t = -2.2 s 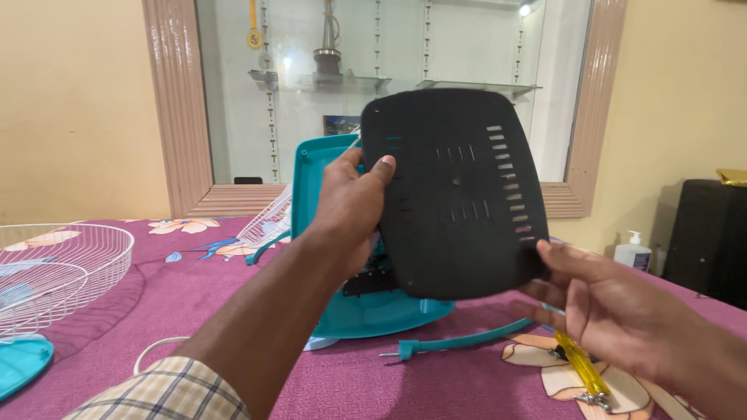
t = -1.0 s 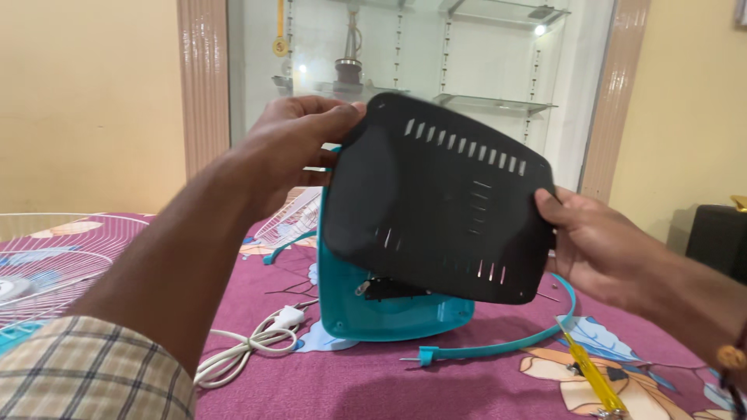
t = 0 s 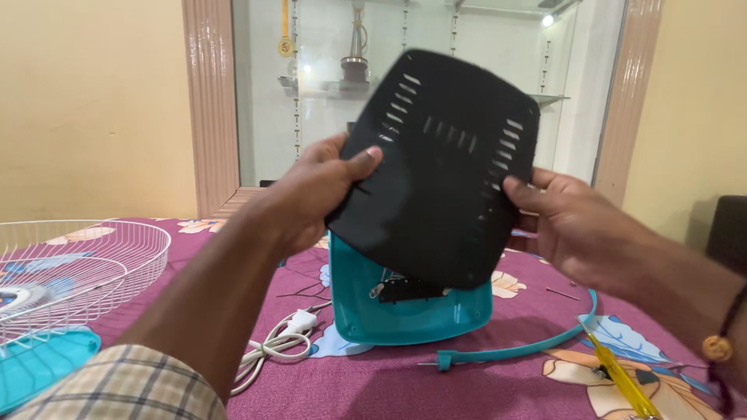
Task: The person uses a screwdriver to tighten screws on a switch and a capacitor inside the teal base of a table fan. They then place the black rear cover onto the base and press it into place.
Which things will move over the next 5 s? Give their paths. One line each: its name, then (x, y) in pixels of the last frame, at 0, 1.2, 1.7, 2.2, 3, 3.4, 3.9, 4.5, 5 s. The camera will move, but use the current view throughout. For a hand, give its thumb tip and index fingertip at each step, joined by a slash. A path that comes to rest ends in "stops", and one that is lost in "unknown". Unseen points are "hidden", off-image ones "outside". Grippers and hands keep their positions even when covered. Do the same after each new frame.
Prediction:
black vented plastic cover: (434, 170) (423, 232) (425, 234) (425, 235) (416, 237) (415, 235) (411, 234) (414, 235) (410, 231)
left hand: (376, 147)/(388, 148) (370, 167)/(353, 140) (365, 172)/(339, 134) (364, 174)/(341, 137) (355, 167)/(332, 143) (358, 166)/(329, 140) (399, 198)/(340, 141) (396, 199)/(331, 143) (391, 197)/(346, 175)
right hand: (506, 178)/(490, 183) (485, 212)/(487, 199) (485, 216)/(489, 202) (479, 215)/(484, 198) (477, 244)/(472, 203) (473, 239)/(492, 280) (472, 242)/(489, 251) (473, 241)/(469, 213) (470, 231)/(443, 239)

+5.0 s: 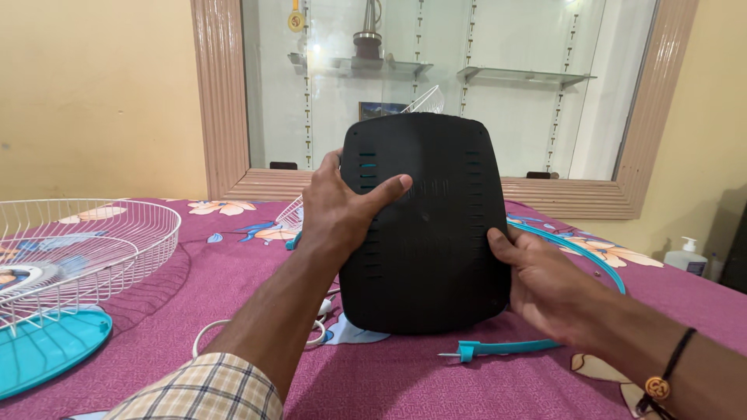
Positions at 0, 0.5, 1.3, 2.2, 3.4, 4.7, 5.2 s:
left hand: (406, 186)/(359, 162) (400, 188)/(349, 161) (404, 179)/(347, 106) (431, 130)/(405, 124) (384, 198)/(357, 180) (387, 226)/(354, 218) (388, 225)/(361, 214)
right hand: (488, 223)/(459, 230) (486, 225)/(458, 235) (478, 234)/(459, 243) (476, 228)/(463, 238) (476, 228)/(464, 244) (504, 150)/(462, 170) (480, 137)/(450, 156)

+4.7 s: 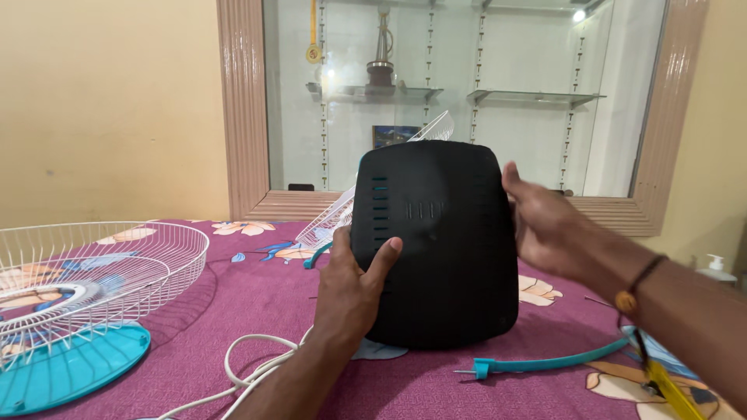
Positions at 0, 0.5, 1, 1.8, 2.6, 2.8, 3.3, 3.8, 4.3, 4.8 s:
white power cord with plug: (257, 373) (257, 373) (257, 373) (257, 373) (257, 373) (257, 373) (307, 357) (293, 362) (293, 359) (313, 347)
left hand: (398, 240)/(366, 233) (399, 239)/(373, 229) (399, 243)/(369, 236) (391, 233)/(359, 221) (388, 234)/(357, 219) (391, 232)/(352, 204) (434, 132)/(403, 141) (413, 115)/(416, 125) (405, 126)/(391, 140) (420, 156)/(389, 183)
right hand: (507, 165)/(468, 185) (484, 153)/(456, 171) (493, 159)/(461, 171) (483, 258)/(478, 251) (479, 141)/(449, 166) (464, 151)/(453, 174) (460, 161)/(452, 176) stops

